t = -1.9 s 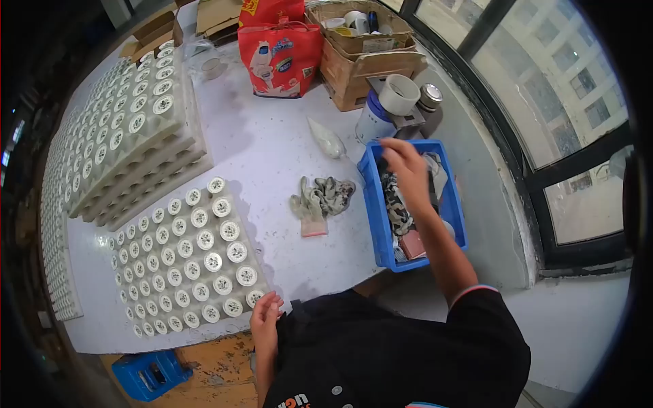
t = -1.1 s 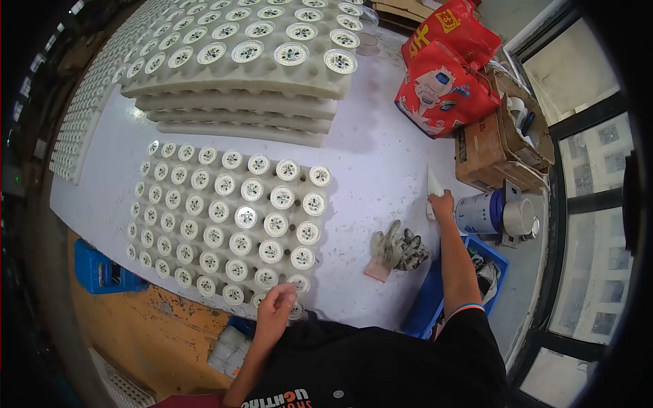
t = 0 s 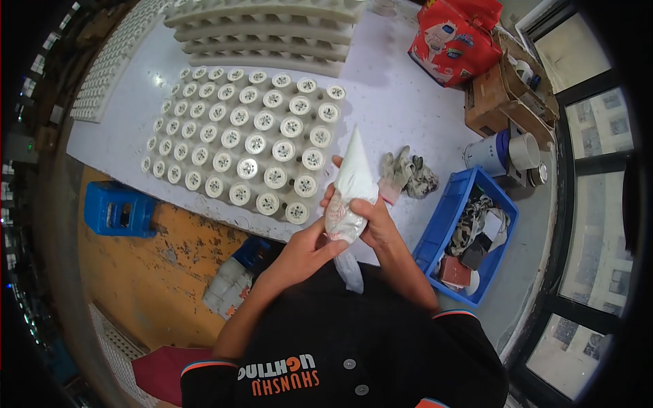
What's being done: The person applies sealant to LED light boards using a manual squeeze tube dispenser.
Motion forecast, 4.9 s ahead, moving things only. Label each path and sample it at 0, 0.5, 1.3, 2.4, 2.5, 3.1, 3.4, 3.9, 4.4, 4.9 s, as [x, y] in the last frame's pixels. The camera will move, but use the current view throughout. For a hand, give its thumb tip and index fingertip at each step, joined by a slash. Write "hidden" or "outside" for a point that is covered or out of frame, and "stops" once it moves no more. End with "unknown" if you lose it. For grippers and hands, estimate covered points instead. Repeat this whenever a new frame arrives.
white sealant piping bag: [353, 186] [360, 162] [366, 161] [226, 142] [208, 142] [232, 243] [268, 234] [327, 227] [321, 219] [259, 248]
left hand: [345, 243]/[342, 225] [254, 265]/[252, 251] [260, 256]/[260, 251] [143, 144]/[157, 151] [150, 143]/[163, 154] [195, 242]/[200, 241] [242, 258]/[247, 253] [250, 242]/[255, 240] [248, 229]/[253, 226] [178, 232]/[183, 231]
right hand: [354, 203]/[334, 161] [349, 168]/[360, 155] [358, 166]/[374, 154] [239, 155]/[257, 137] [218, 158]/[236, 140] [233, 239]/[253, 227] [272, 228]/[295, 221] [330, 231]/[345, 227] [331, 219]/[340, 218] [282, 248]/[295, 228]

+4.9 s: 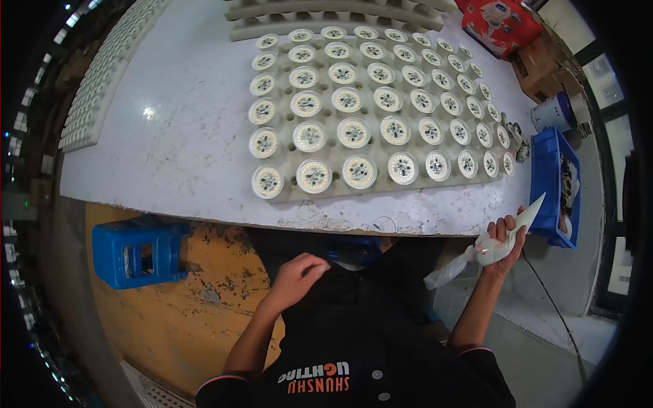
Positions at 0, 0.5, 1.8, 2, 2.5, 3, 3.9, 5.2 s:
white sealant piping bag: [507, 237] [398, 228] [358, 204] [361, 204] hidden hidden [346, 204] [368, 210]
white LED bulb: [267, 182] [267, 182] [272, 183] [273, 181] hidden hidden [279, 184] [276, 158]
left hand: [323, 269]/[325, 265] [260, 185]/[260, 176] [264, 191]/[267, 185] [264, 193]/[268, 184] [265, 194]/[273, 186] [273, 187]/[275, 180] [286, 206]/[264, 168] [207, 315]/[158, 243]
right hand: [523, 227]/[520, 205] [380, 246]/[384, 210] [350, 226]/[345, 198] [351, 225]/[347, 199] [359, 226]/[357, 200] [355, 227]/[357, 201] [355, 226]/[350, 193] [359, 228]/[356, 196]

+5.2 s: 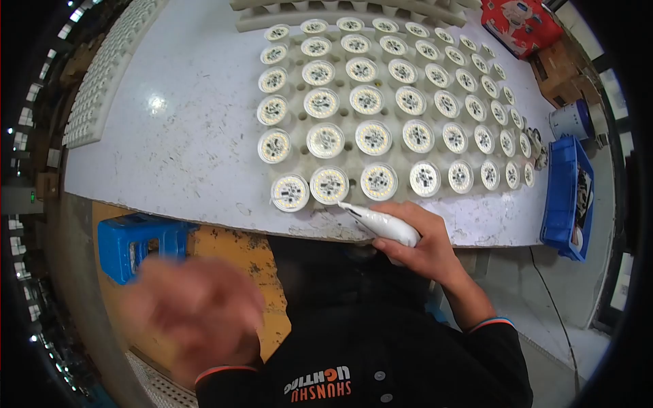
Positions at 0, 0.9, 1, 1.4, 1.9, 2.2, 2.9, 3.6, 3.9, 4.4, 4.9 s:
white sealant piping bag: [388, 226] [335, 219] [336, 218] [334, 218] [334, 217] [334, 218] [352, 207] [369, 168] [361, 168] [376, 167] [324, 154]
left hand: [218, 374]/[153, 314] [303, 217]/[286, 177] [304, 217]/[287, 176] [305, 216]/[288, 177] [306, 217]/[289, 178] [306, 217]/[290, 177] [295, 212]/[276, 174] [264, 156]/[258, 150] [265, 133]/[259, 130] [270, 168]/[274, 126] [282, 176]/[281, 128]
right hand: [376, 245]/[375, 211] [335, 233]/[330, 201] [337, 231]/[329, 200] [335, 230]/[328, 200] [334, 227]/[331, 204] [334, 227]/[332, 206] [341, 224]/[336, 196] [361, 185]/[356, 152] [355, 183]/[350, 153] [366, 183]/[362, 148] [325, 168]/[319, 139]

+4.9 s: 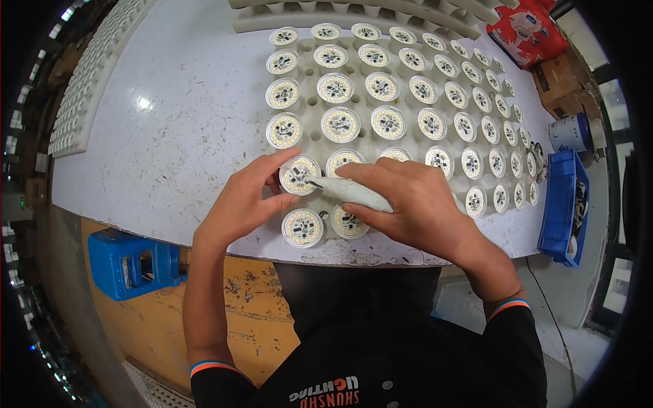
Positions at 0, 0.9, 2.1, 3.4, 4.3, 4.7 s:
white sealant piping bag: [354, 193] [337, 190] [386, 181] [445, 191] [453, 141] [421, 156]
white LED bulb: [300, 174] [306, 174] [286, 172] stops
left hand: [299, 209]/[296, 153] [312, 202]/[297, 158] [279, 198]/[266, 157] [415, 294]/[405, 243] [251, 140]/[248, 127] [277, 131]/[270, 125]
right hand: [355, 208]/[349, 176] [343, 201]/[345, 185] [382, 192]/[370, 172] [435, 208]/[416, 139] [459, 146]/[417, 126] [407, 182]/[400, 144]

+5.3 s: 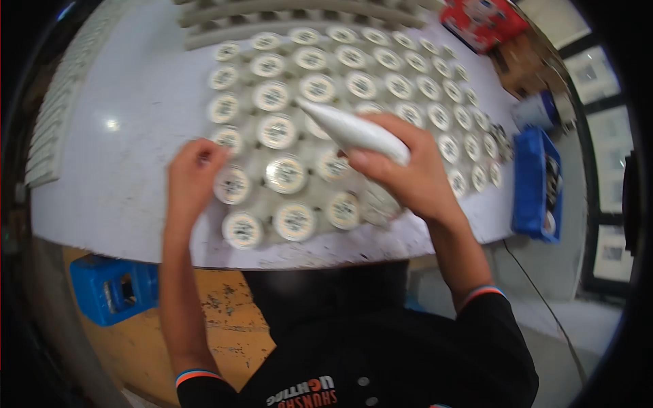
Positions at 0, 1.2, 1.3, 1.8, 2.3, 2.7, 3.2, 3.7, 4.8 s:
white sealant piping bag: [362, 138] [280, 138] [276, 138] [269, 142] [266, 143] [266, 143] [267, 143] [294, 126] [306, 120]
left hand: [225, 152]/[216, 153] [220, 152]/[219, 141] [222, 153]/[221, 142] [224, 148]/[225, 134] [224, 148]/[227, 140] [225, 148]/[225, 138] [226, 149]/[226, 140] [204, 122]/[203, 117] [213, 107]/[210, 104]
right hand: [349, 160]/[346, 129] [285, 155]/[276, 127] [282, 152]/[274, 127] [279, 157]/[271, 131] [275, 157]/[271, 134] [274, 155]/[272, 135] [276, 157]/[272, 136] [293, 141]/[286, 119] [303, 138]/[297, 109]

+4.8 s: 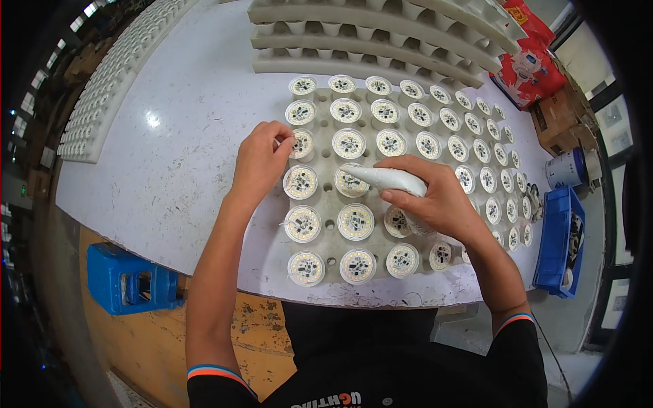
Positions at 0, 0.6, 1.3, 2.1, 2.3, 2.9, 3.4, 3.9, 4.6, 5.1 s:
white sealant piping bag: [390, 181] [369, 155] [341, 151] [340, 152] [342, 150] [371, 139] [371, 140] [374, 138] [380, 134] [427, 228]
white LED bulb: [300, 112] [300, 112] [300, 112] [300, 112] [300, 112] [300, 112] [300, 112] [300, 112] [302, 111] [309, 195]
left hand: [290, 143]/[287, 139] [303, 160]/[296, 131] [308, 161]/[303, 132] [308, 161]/[303, 131] [307, 161]/[304, 132] [293, 120]/[286, 118] [311, 100]/[305, 95] [291, 99]/[287, 103] [306, 127]/[302, 100] [331, 211]/[291, 160]
right hand: [386, 197]/[382, 168] [365, 172]/[361, 146] [341, 165]/[339, 146] [343, 164]/[343, 151] [344, 162]/[342, 148] [366, 149]/[362, 130] [365, 150]/[362, 130] [366, 149]/[363, 129] [372, 145]/[370, 125] [419, 249]/[419, 201]

